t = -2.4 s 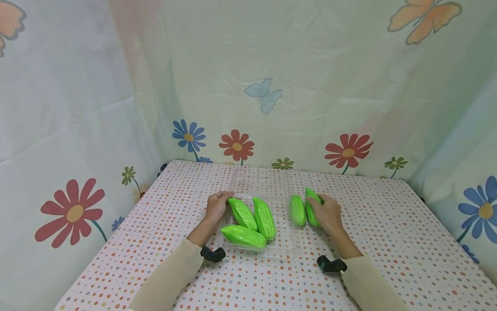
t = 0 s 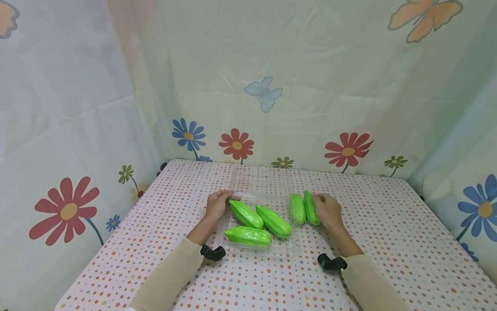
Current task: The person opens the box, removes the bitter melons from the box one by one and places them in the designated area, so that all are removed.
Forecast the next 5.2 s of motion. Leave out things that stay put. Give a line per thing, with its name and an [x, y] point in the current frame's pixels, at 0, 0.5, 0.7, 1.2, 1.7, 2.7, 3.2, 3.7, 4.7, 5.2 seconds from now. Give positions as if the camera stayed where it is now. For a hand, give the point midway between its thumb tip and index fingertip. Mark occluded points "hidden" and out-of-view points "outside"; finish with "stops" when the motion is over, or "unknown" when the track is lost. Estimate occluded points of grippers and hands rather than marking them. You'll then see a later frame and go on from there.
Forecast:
right hand: [327, 193] [327, 193] [327, 193] [327, 193] [328, 193] [318, 186] [298, 192] [285, 204] [275, 215] [274, 216]

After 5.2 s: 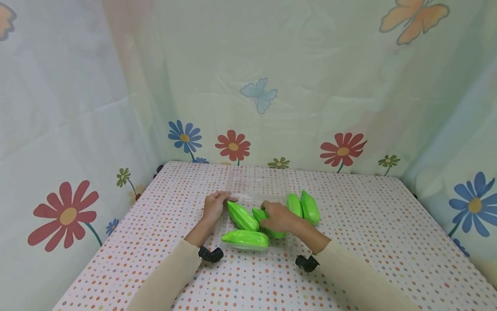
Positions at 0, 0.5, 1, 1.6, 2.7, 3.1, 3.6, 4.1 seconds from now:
green bitter melon: [269, 221] [269, 222] [269, 218] [268, 211] [282, 200] [292, 196] [301, 195] [311, 193]
right hand: [272, 216] [271, 217] [269, 214] [271, 204] [288, 192] [299, 188] [308, 187] [319, 185]

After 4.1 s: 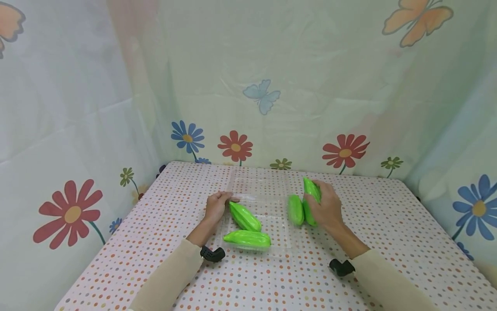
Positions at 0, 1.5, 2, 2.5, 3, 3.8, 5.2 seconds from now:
green bitter melon: [313, 194] [325, 204] [325, 208] stops
right hand: [321, 186] [335, 192] [335, 196] [337, 195] [337, 195] [338, 188] [305, 194]

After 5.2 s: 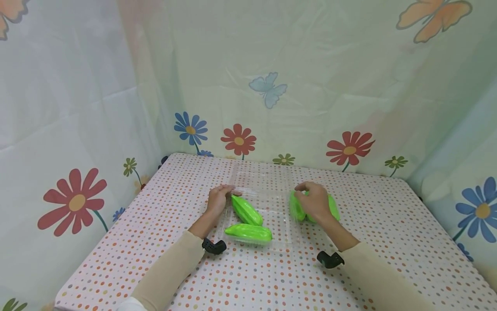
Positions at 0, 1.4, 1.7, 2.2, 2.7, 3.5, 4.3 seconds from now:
right hand: [307, 190] [267, 206] [262, 205] [257, 205] [255, 206] [256, 206] [259, 203]

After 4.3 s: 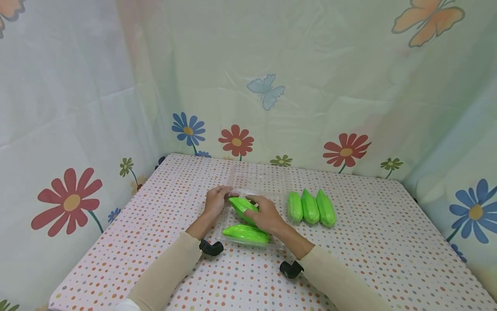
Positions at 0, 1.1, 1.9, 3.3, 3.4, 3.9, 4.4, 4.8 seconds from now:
green bitter melon: [246, 210] [247, 209] [251, 204] [256, 203] [256, 203] [262, 199] [270, 192] [278, 186]
right hand: [256, 204] [254, 203] [255, 201] [261, 199] [262, 198] [268, 193] [276, 186] [284, 181]

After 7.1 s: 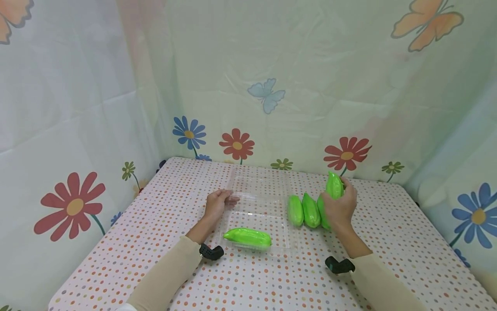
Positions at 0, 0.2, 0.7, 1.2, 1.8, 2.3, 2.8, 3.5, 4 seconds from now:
green bitter melon: [335, 188] [338, 190] [342, 193] [343, 197] [342, 202] [342, 205] stops
right hand: [346, 186] [349, 187] [353, 190] [359, 195] [355, 197] stops

